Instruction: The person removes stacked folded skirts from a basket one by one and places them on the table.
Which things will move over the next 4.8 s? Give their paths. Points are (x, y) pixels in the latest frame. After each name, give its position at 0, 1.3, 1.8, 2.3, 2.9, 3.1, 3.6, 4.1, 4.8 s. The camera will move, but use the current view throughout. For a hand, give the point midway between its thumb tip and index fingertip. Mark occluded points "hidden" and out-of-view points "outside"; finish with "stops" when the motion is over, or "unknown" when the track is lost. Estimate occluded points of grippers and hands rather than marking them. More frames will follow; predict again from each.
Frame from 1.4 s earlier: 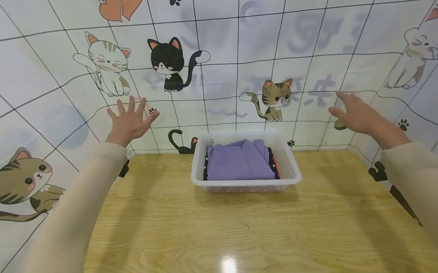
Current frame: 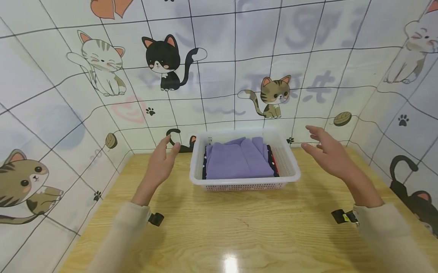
left hand: (176, 139) (217, 146) (217, 147) (218, 147) (230, 155) (229, 156) (227, 154) (224, 155) (223, 150)
right hand: (307, 135) (267, 150) (264, 153) (263, 156) (261, 156) (259, 154) (261, 154) (261, 156) (262, 149)

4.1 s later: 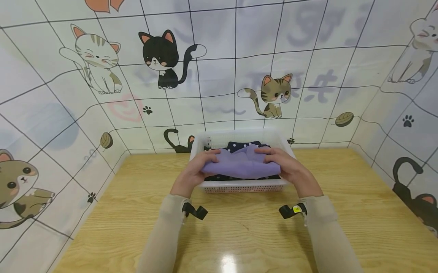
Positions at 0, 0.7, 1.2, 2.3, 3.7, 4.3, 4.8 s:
folded purple skirt: (241, 163) (240, 159) (238, 155) (242, 148) (243, 148) (242, 148) (238, 149)
left hand: (223, 156) (223, 150) (220, 150) (222, 141) (222, 138) (221, 137) (218, 137)
right hand: (261, 157) (262, 149) (262, 147) (265, 138) (267, 136) (266, 137) (262, 139)

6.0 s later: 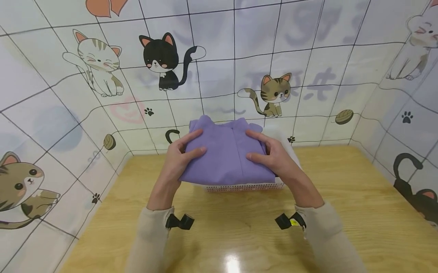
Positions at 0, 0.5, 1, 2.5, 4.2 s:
folded purple skirt: (226, 153) (208, 157) (193, 157) (152, 164) (158, 177)
left hand: (207, 139) (188, 145) (174, 145) (137, 153) (140, 176)
right hand: (250, 143) (231, 147) (217, 148) (178, 160) unknown

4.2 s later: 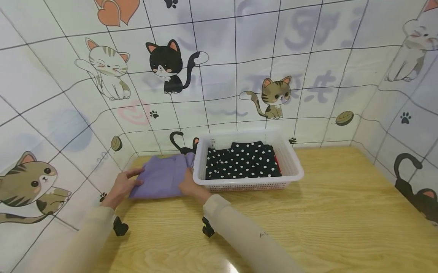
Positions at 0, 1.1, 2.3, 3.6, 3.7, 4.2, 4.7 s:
black skirt with white polka dots: (243, 162) (243, 162) (243, 162) (237, 157) (238, 156) (239, 153) (242, 149)
left hand: (146, 176) (181, 155) (215, 144) (224, 152) (224, 152) (224, 153) (221, 150)

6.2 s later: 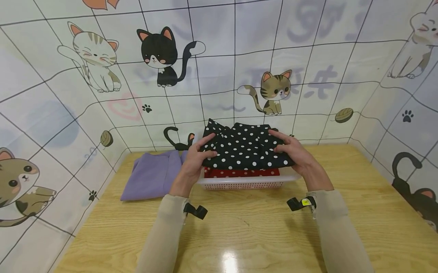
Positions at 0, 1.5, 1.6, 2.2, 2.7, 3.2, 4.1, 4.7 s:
black skirt with white polka dots: (245, 147) (244, 144) (245, 143) (247, 141) (244, 143) (245, 143) (273, 145) (292, 144)
left hand: (218, 144) (216, 139) (216, 138) (216, 135) (213, 136) (214, 135) (238, 146) (259, 149)
right hand: (275, 139) (276, 137) (277, 137) (280, 134) (277, 135) (280, 135) (308, 133) (329, 139)

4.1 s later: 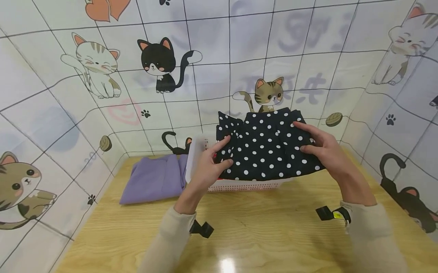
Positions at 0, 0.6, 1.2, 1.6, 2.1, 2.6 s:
black skirt with white polka dots: (266, 146) (284, 146) (307, 144) (324, 144) (334, 146) (336, 154)
left hand: (234, 148) (253, 151) (277, 150) (291, 147) (301, 148) (311, 153)
right hand: (298, 136) (318, 141) (347, 141) (367, 137) (378, 139) (374, 144)

